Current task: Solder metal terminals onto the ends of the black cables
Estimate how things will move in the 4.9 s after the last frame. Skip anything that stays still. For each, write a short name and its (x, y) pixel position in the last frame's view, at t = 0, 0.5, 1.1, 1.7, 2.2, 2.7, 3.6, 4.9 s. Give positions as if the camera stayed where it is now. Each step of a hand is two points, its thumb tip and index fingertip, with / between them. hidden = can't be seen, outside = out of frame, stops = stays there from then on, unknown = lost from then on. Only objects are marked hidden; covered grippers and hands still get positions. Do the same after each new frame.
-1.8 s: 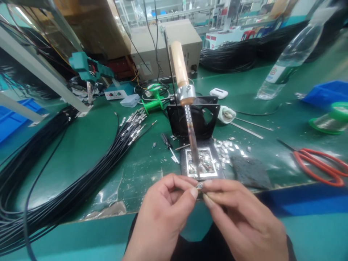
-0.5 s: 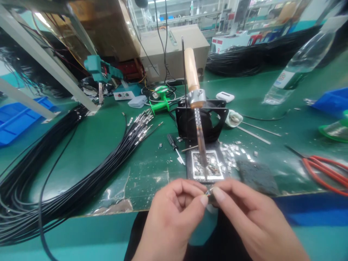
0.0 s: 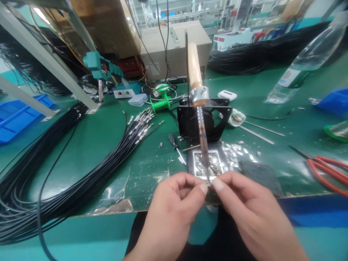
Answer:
black cable: (39, 202) (42, 199) (43, 201) (43, 201) (42, 203) (43, 203) (41, 205) (32, 211)
small metal terminal: (209, 184) (209, 181) (210, 180) (209, 180) (209, 180) (210, 180) (210, 181) (210, 195)
left hand: (208, 181)/(206, 191) (208, 178)/(204, 189) (207, 179)/(204, 189) (207, 178)/(202, 188) (208, 179)/(202, 188) (209, 178)/(202, 187) (210, 183)/(203, 189) (210, 196)/(203, 203)
right hand: (212, 177)/(213, 198) (212, 174)/(212, 192) (212, 174)/(210, 193) (212, 176)/(212, 195) (212, 175)/(214, 194) (210, 177)/(214, 189) (213, 176)/(217, 197) (214, 192)/(214, 211)

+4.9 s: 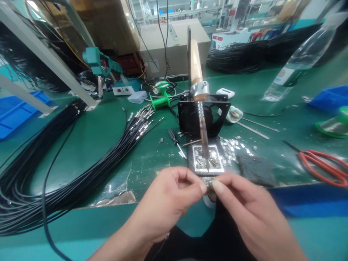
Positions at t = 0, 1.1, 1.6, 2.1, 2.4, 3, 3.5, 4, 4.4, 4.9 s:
black cable: (43, 196) (30, 206) (32, 205) (37, 198) (41, 194) (42, 192) (42, 194) (40, 194) stops
small metal terminal: (209, 184) (214, 201) (211, 195) (209, 183) (208, 177) (208, 172) stops
left hand: (210, 185)/(203, 191) (211, 203)/(204, 209) (215, 196)/(207, 203) (202, 188)/(207, 193) (201, 182)/(206, 185) (202, 178)/(205, 180) stops
right hand: (213, 181)/(213, 199) (256, 194)/(260, 186) (215, 190)/(214, 203) (211, 177)/(215, 198) (211, 171)/(215, 190) (211, 166)/(217, 186) (211, 166)/(216, 184) (210, 166)/(215, 185) (211, 165)/(215, 182) (211, 163)/(215, 181)

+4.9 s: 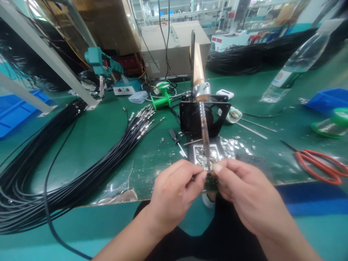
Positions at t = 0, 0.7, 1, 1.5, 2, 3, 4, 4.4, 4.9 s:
small metal terminal: (210, 170) (210, 170) (210, 170) (211, 174) (211, 177) (210, 169) stops
left hand: (204, 173)/(206, 175) (204, 171)/(205, 177) (203, 170)/(204, 177) (204, 175)/(204, 184) (207, 181)/(208, 188) (207, 170)/(205, 176) stops
right hand: (212, 162)/(215, 179) (211, 163)/(215, 177) (211, 163)/(215, 177) (213, 169)/(217, 187) (215, 173)/(216, 191) (212, 161)/(217, 180) stops

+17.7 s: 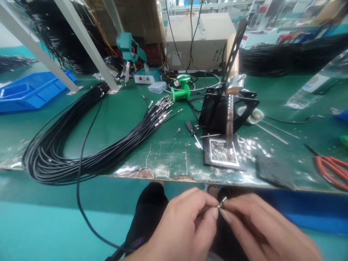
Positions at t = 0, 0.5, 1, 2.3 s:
black cable: (79, 178) (80, 181) (88, 170) (91, 168)
small metal terminal: (222, 203) (223, 238) (227, 221) (224, 215)
left hand: (213, 210)/(219, 216) (213, 233)/(216, 251) (220, 217)/(216, 230) (222, 219)/(216, 223)

